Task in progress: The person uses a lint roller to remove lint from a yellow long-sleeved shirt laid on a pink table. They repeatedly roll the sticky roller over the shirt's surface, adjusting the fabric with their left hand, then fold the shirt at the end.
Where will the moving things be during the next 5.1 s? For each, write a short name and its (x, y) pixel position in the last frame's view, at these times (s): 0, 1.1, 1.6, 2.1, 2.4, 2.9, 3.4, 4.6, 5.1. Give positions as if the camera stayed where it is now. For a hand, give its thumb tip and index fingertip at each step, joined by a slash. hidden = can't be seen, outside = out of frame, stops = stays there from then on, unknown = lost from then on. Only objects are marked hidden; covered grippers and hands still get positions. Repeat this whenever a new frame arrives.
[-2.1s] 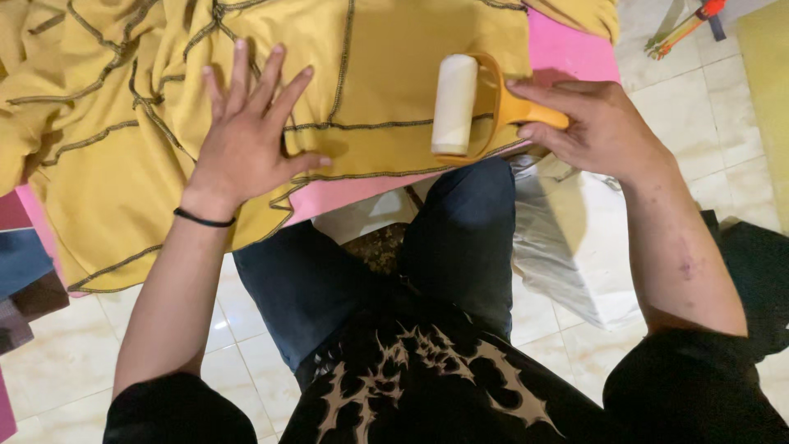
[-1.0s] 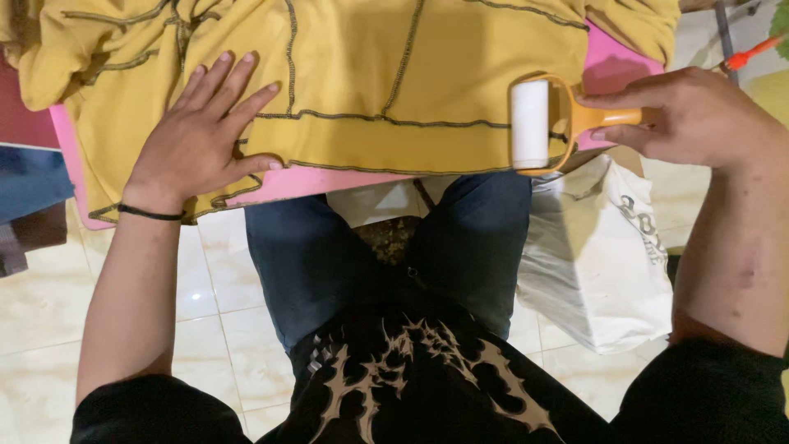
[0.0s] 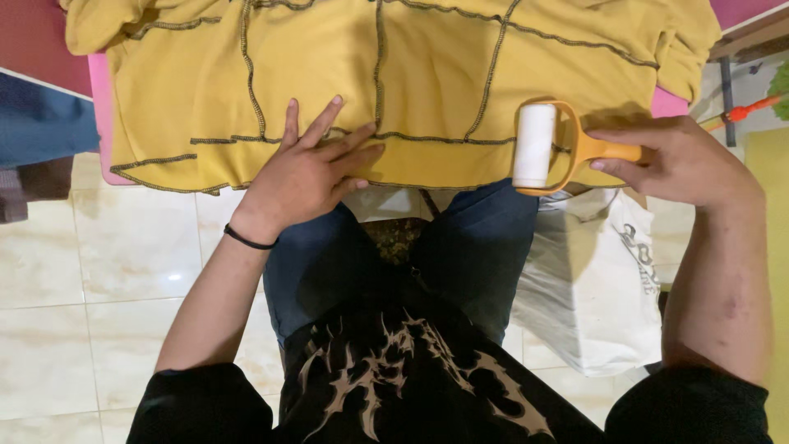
orange lint roller: (567, 148) (475, 125) (288, 135) (205, 128) (145, 128) (484, 147) (527, 125) (683, 48) (592, 41)
yellow long-sleeved shirt: (388, 86) (415, 78) (433, 81) (418, 79) (435, 75) (416, 72) (400, 64) (389, 77) (402, 75)
left hand: (362, 187)/(378, 150) (288, 115)/(282, 62) (124, 123)/(123, 93) (85, 117)/(83, 105) (105, 111)/(103, 97) (121, 149)/(116, 136) (370, 134)/(366, 95) (404, 55)/(407, 25) (403, 63)/(417, 38)
right hand: (601, 175)/(596, 140) (514, 139)/(510, 106) (332, 147)/(322, 115) (257, 134)/(251, 101) (184, 144)/(178, 104) (493, 181)/(503, 152) (502, 164)/(522, 143) (653, 94)/(677, 81) (561, 90)/(579, 79)

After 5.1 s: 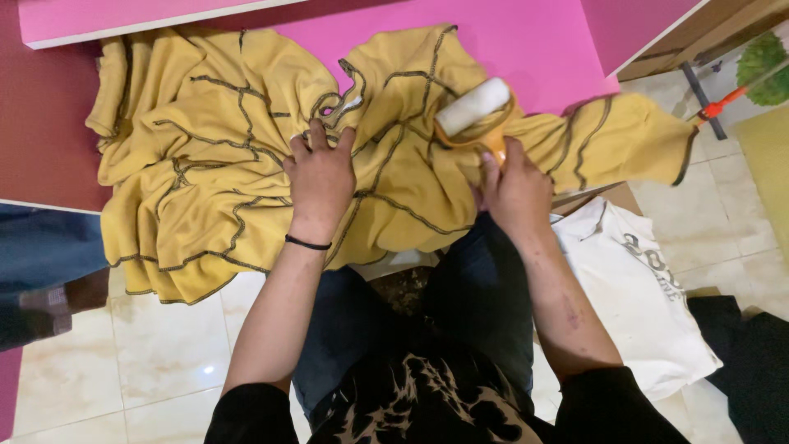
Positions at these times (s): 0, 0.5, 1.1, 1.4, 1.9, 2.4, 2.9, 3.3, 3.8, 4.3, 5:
orange lint roller: (482, 125) (526, 10) outside (529, 36) stops
yellow long-sleeved shirt: (339, 166) (335, 152) (309, 170) (311, 176) (321, 187) (324, 191) (331, 190) (349, 179) (335, 177) (335, 167) (338, 199)
left hand: (337, 157)/(345, 133) (293, 165)/(263, 133) (213, 201)/(136, 131) (225, 192)/(151, 163) (202, 197)/(174, 168) (338, 234)/(329, 183) (305, 179)/(323, 174) (323, 175)/(336, 171) (168, 146)/(186, 132) (176, 164)/(118, 161) (116, 195)/(116, 187)
right hand: (484, 153)/(499, 139) (547, 48)/(551, 27) (543, 43)/(569, 6) (543, 181)/(570, 139) (491, 158)/(485, 146) (381, 165)/(347, 153) (414, 183)/(410, 164) (379, 189)/(375, 158) (453, 180)/(441, 146) (595, 143)/(598, 123) (582, 181)/(567, 160)

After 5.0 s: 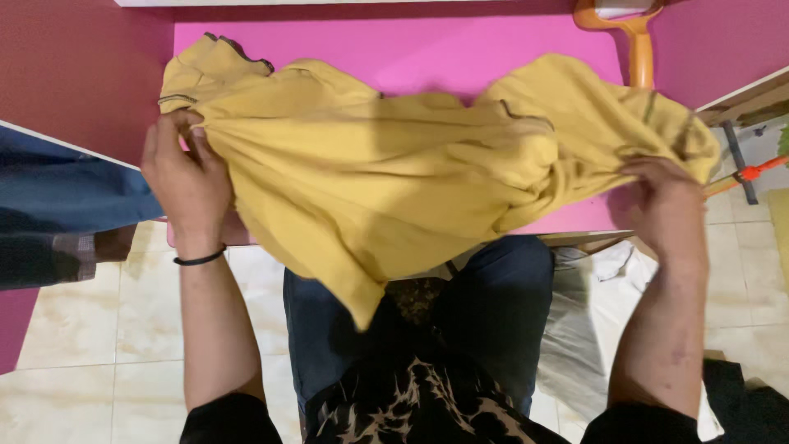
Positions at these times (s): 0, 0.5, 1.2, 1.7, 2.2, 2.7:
yellow long-sleeved shirt: (401, 173) (413, 171) (407, 178) (407, 182) (409, 190) (418, 203)
left hand: (198, 132)/(200, 124) (339, 158)/(320, 100) (329, 127)/(253, 101) (398, 187)/(390, 109) (315, 241)/(297, 137) (381, 216)/(367, 137)
right hand: (638, 196)/(627, 173) (570, 207)/(597, 174) (606, 211)/(627, 228) (564, 183)/(569, 146) (550, 153)/(620, 129) (511, 226)/(526, 162)

